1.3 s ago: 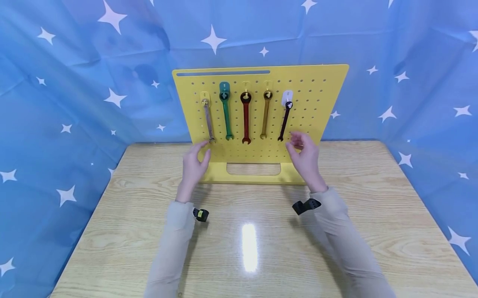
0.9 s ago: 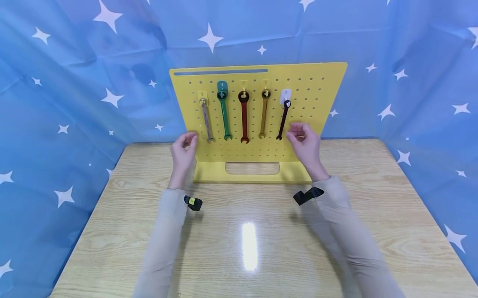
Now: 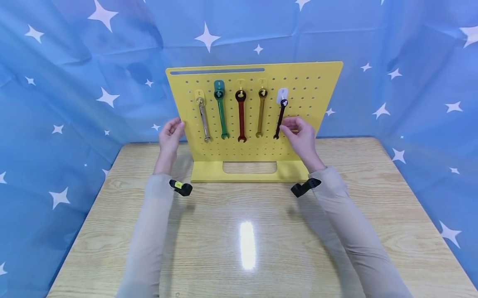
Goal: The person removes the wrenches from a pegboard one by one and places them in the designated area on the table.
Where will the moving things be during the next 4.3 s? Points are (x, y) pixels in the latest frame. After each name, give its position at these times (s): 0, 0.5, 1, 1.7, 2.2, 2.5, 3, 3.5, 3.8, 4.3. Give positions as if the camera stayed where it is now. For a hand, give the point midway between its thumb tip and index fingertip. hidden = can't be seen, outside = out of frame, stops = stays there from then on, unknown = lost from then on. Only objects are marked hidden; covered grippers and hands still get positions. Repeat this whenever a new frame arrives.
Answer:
purple wrench: (280, 119) (281, 120) (279, 120) (279, 122) (281, 127) (281, 128) (282, 129) (283, 128) (286, 128) (304, 135)
right hand: (288, 123) (287, 122) (285, 123) (285, 127) (287, 130) (287, 131) (287, 131) (288, 130) (291, 131) (309, 139)

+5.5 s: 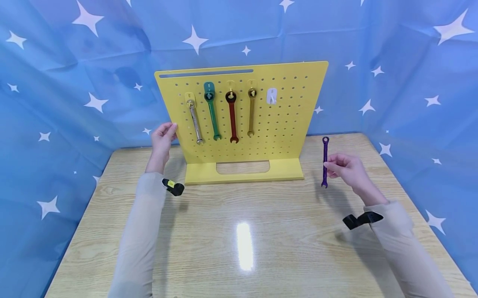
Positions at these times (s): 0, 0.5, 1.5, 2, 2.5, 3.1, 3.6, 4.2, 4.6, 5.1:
purple wrench: (325, 162) (324, 176) (318, 184) (318, 185) (317, 185) (317, 185) (317, 185) (317, 185) (317, 185) hidden
right hand: (332, 163) (330, 176) (324, 184) (323, 185) (325, 184) (322, 173) (315, 166) (300, 157) (292, 150) (278, 140)

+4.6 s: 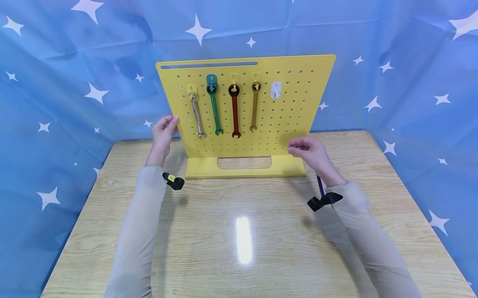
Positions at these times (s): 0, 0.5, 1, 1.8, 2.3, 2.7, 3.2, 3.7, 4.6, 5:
gold wrench: (255, 108) (255, 108) (255, 108) (255, 108) (253, 109) (253, 110) (254, 111) (255, 113) (255, 119) (255, 119)
right hand: (295, 146) (281, 136) (272, 125) (262, 113) (259, 114) (257, 114) (260, 116) (261, 118) (261, 122) (261, 122)

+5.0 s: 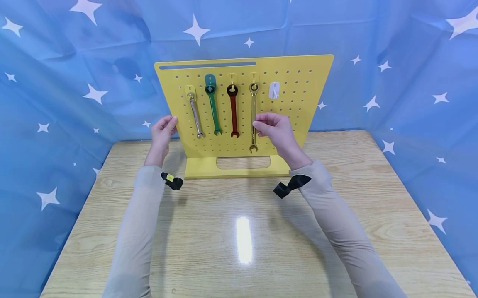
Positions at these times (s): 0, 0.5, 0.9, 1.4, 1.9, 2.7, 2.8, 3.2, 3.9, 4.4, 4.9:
gold wrench: (254, 118) (254, 117) (254, 117) (260, 116) (278, 119) (317, 123) (321, 125) (335, 135) (345, 162) (338, 174) (332, 181)
right hand: (259, 122) (260, 120) (260, 120) (265, 120) (283, 123) (321, 128) (325, 130) (339, 139) (351, 166) (344, 176) (340, 181)

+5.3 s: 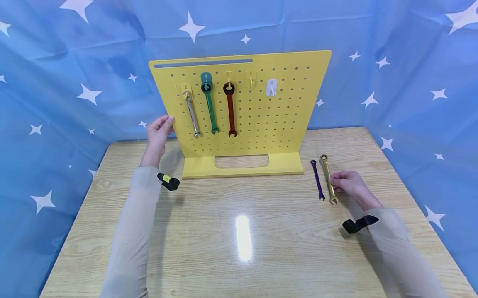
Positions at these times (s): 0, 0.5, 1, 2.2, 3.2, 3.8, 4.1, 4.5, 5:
right hand: (336, 180) (335, 180) (335, 181) (331, 166) (307, 151) (291, 144) (284, 141) (273, 136) (259, 129)

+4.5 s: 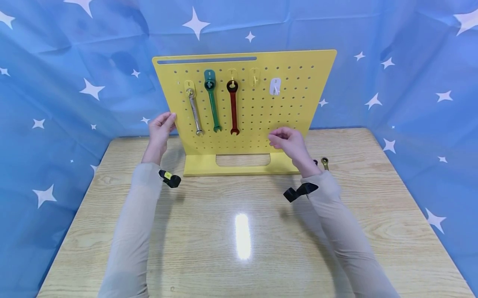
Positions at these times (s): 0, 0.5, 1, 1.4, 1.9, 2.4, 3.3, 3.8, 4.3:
right hand: (275, 136) (261, 128) (247, 117) (241, 114) (237, 113) (238, 114) (237, 117) (238, 116) (241, 118)

